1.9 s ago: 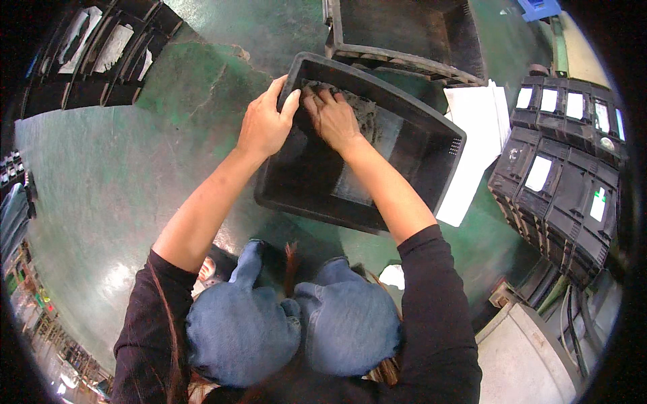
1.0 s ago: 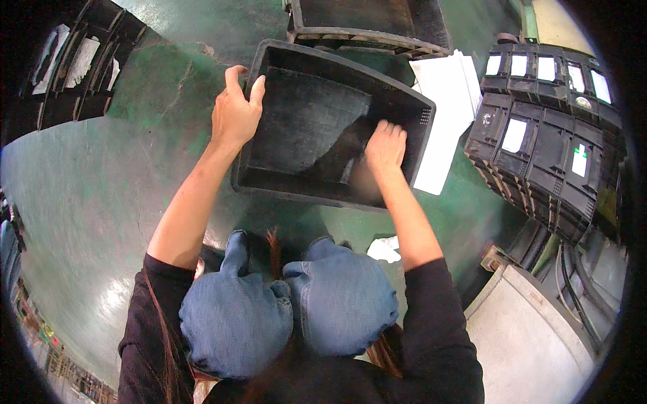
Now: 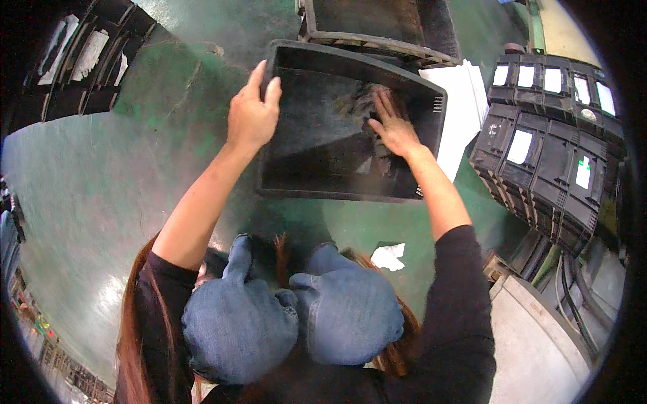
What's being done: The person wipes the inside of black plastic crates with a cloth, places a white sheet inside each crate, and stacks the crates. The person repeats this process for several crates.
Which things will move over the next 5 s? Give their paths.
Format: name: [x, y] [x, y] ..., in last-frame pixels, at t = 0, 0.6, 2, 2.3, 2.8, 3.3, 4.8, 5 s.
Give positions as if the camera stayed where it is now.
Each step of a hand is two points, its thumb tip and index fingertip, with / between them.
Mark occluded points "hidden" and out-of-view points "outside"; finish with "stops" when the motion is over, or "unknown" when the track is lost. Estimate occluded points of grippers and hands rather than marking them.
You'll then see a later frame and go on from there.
black plastic crate: [350, 123] [349, 122] [361, 128] [305, 157] [307, 142] [317, 134] [326, 147] [326, 144]
gray cleaning cloth: [370, 116] [299, 158] [396, 181] [281, 198] [326, 183] [283, 188] [397, 117] [400, 107]
left hand: [276, 80]/[262, 64] [281, 79]/[267, 63] [297, 74]/[286, 53] [296, 60]/[275, 24] [241, 127]/[227, 105] [258, 138]/[239, 103] [263, 154]/[262, 115] [260, 154]/[259, 115]
right hand: [364, 128]/[364, 103] [314, 167]/[306, 162] [387, 191]/[394, 190] [312, 191]/[312, 187] [328, 199]/[332, 198] [296, 205]/[302, 200] [401, 130]/[402, 111] [402, 121]/[406, 105]

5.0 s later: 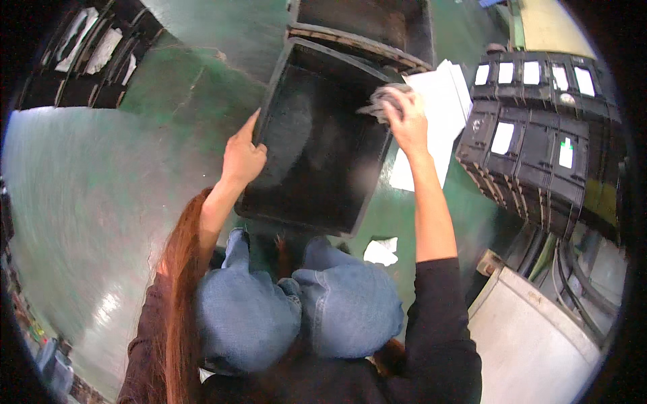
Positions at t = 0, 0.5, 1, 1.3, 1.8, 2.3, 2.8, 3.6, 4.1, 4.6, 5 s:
black plastic crate: [318, 136] [317, 134] [319, 139] [321, 129] [315, 131] [314, 134] [257, 92] [298, 128] [293, 144] stops
gray cleaning cloth: [385, 101] [372, 131] [280, 40] [270, 99] [304, 222] [398, 247] stops
white paper sheet: hidden hidden hidden hidden hidden [427, 127] [429, 102] [505, 100] [328, 143] [295, 144] [293, 149]
left hand: [258, 146]/[257, 110] [255, 143]/[251, 111] [257, 141]/[249, 109] [254, 133]/[265, 106] [261, 124]/[256, 81] [279, 233]/[292, 202] [153, 159]/[160, 151] [232, 209]/[214, 180] [249, 227]/[254, 213] [137, 225]/[140, 205] [212, 181]/[204, 160]
right hand: [388, 113]/[390, 99] [385, 136]/[394, 129] [271, 47]/[277, 39] [256, 117]/[255, 107] [332, 251]/[322, 243] [417, 151]/[421, 141] [444, 119]/[443, 114] [529, 162]/[542, 145] [246, 180]/[253, 150] [270, 167]/[267, 126] [272, 170]/[271, 129]

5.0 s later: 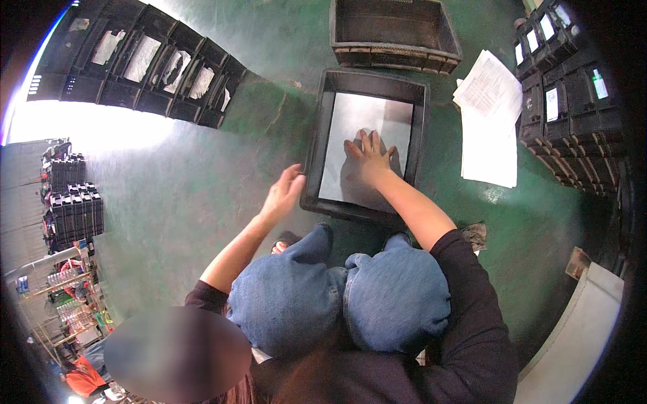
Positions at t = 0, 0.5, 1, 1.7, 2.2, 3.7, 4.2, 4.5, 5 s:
black plastic crate: [366, 144] [248, 174] [188, 187] [182, 158] stops
white paper sheet: [366, 151] [250, 176] [190, 185] [182, 149] stops
black plastic crate with green-marked label: [596, 116] [596, 116] [596, 116] hidden hidden [370, 138] [355, 129] [326, 93] [322, 148]
white paper sheet with torn edge: hidden hidden hidden hidden hidden [474, 71] [487, 126] stops
left hand: [300, 181]/[294, 167] [247, 234]/[237, 230] [201, 228]/[196, 229] [176, 238]/[179, 242] [226, 121]/[236, 118] [337, 206]/[359, 185] [345, 194]/[348, 177] [265, 100]/[268, 92] [258, 145]/[272, 144]
right hand: [355, 177]/[349, 142] [407, 139]/[409, 112] [437, 202]/[434, 185] unknown

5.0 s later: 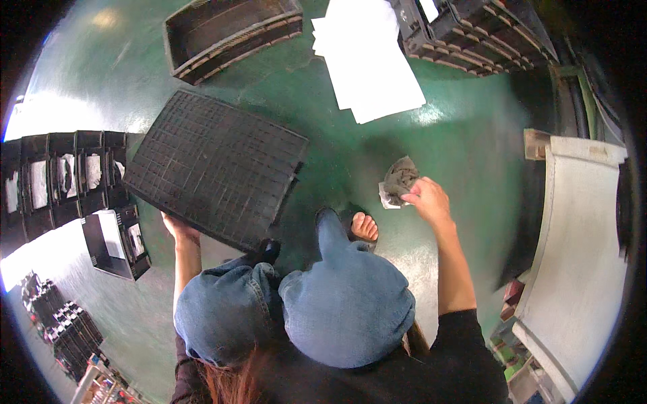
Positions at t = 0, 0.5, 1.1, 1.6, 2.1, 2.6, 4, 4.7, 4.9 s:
gray cleaning cloth: [399, 180] [501, 138] [447, 67] [240, 148] [260, 112] [298, 157] [302, 144] [244, 169] [240, 192]
black plastic crate with green-marked label: [215, 169] [199, 146] [249, 133] [262, 139] [263, 138] [265, 139] [271, 136] [261, 125] [261, 125]
left hand: [160, 200]/[173, 190] [114, 168]/[129, 155] [304, 165]/[296, 157] [195, 157]/[180, 149] [196, 153]/[189, 151] [196, 152]/[190, 152] [197, 151]/[191, 151] [220, 138]/[223, 127] [245, 160]/[248, 162]
right hand: [404, 196]/[416, 194] [522, 131]/[526, 143] unknown

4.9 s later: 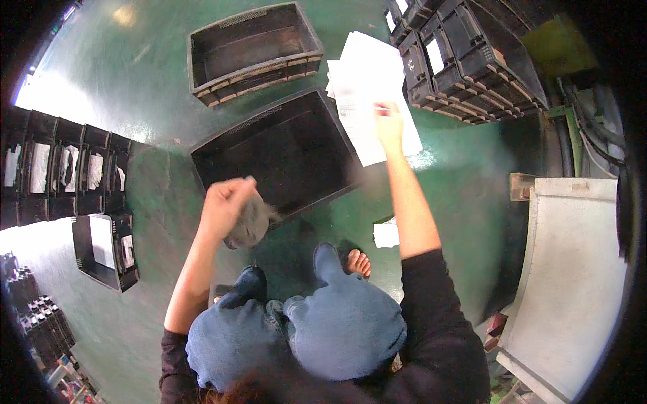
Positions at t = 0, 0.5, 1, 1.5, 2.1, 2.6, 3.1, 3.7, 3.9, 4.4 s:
gray cleaning cloth: [249, 220] [203, 197] [198, 203] [194, 209] [196, 269] [184, 317] [192, 308] [208, 331] [194, 330] [204, 345]
black plastic crate with green-marked label: [275, 157] [281, 162] [255, 175] [237, 164] [240, 195] [240, 195] [240, 195] [145, 243] [102, 266] [76, 262]
white paper sheet with torn edge: [372, 106] [387, 115] [380, 134] [376, 130] [265, 148] [261, 183] [254, 184] [155, 241] [117, 258] [87, 260]
left hand: [259, 191]/[259, 193] [226, 200]/[215, 205] [187, 203]/[205, 200] [244, 228]/[234, 224] [212, 269]/[206, 273] [189, 304]/[188, 309] [195, 297]/[193, 302] [192, 309]/[193, 313] [174, 313]/[177, 314] [183, 330]/[188, 330]
right hand: [372, 114]/[378, 109] [424, 123]/[430, 122] [339, 176]/[340, 168] [407, 95]/[417, 87] [265, 180]/[252, 144] [268, 214]/[244, 180] [264, 182]/[251, 150] [186, 175]/[191, 172] [129, 231]/[139, 224] [99, 253]/[109, 253]

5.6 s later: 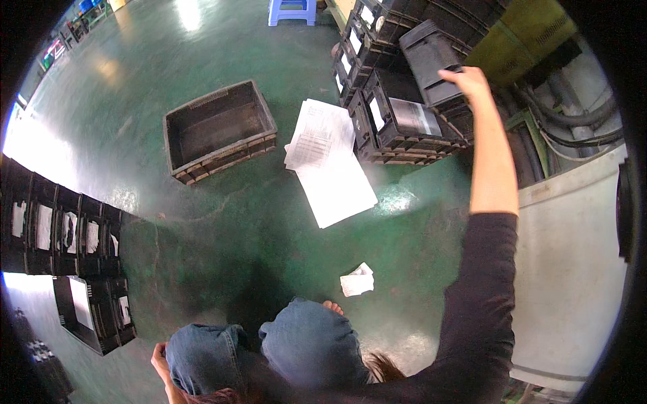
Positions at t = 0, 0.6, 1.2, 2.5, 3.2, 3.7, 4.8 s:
gray cleaning cloth: hidden [194, 383] hidden [201, 322] [212, 324] [213, 326] [191, 296]
black plastic crate with brown liner: [445, 76] [206, 114] [207, 125] stops
black plastic crate with white label: [406, 116] [406, 116] [406, 116] [249, 236] [253, 252] [254, 254] [269, 213]
white printed paper sheet: [414, 117] [414, 117] [414, 117] [242, 252] [255, 252] [297, 181] hidden
left hand: [165, 342]/[166, 346] [177, 363]/[179, 366] [190, 384]/[192, 386] [199, 286]/[214, 294] [207, 293]/[201, 292] [207, 293]/[203, 294] [191, 257]/[192, 243]
right hand: [438, 73]/[451, 74] [171, 149]/[183, 137] [158, 143]/[165, 114] [252, 305]/[257, 280] [257, 229]/[252, 221] [336, 171]/[337, 154] [293, 244]/[286, 195]

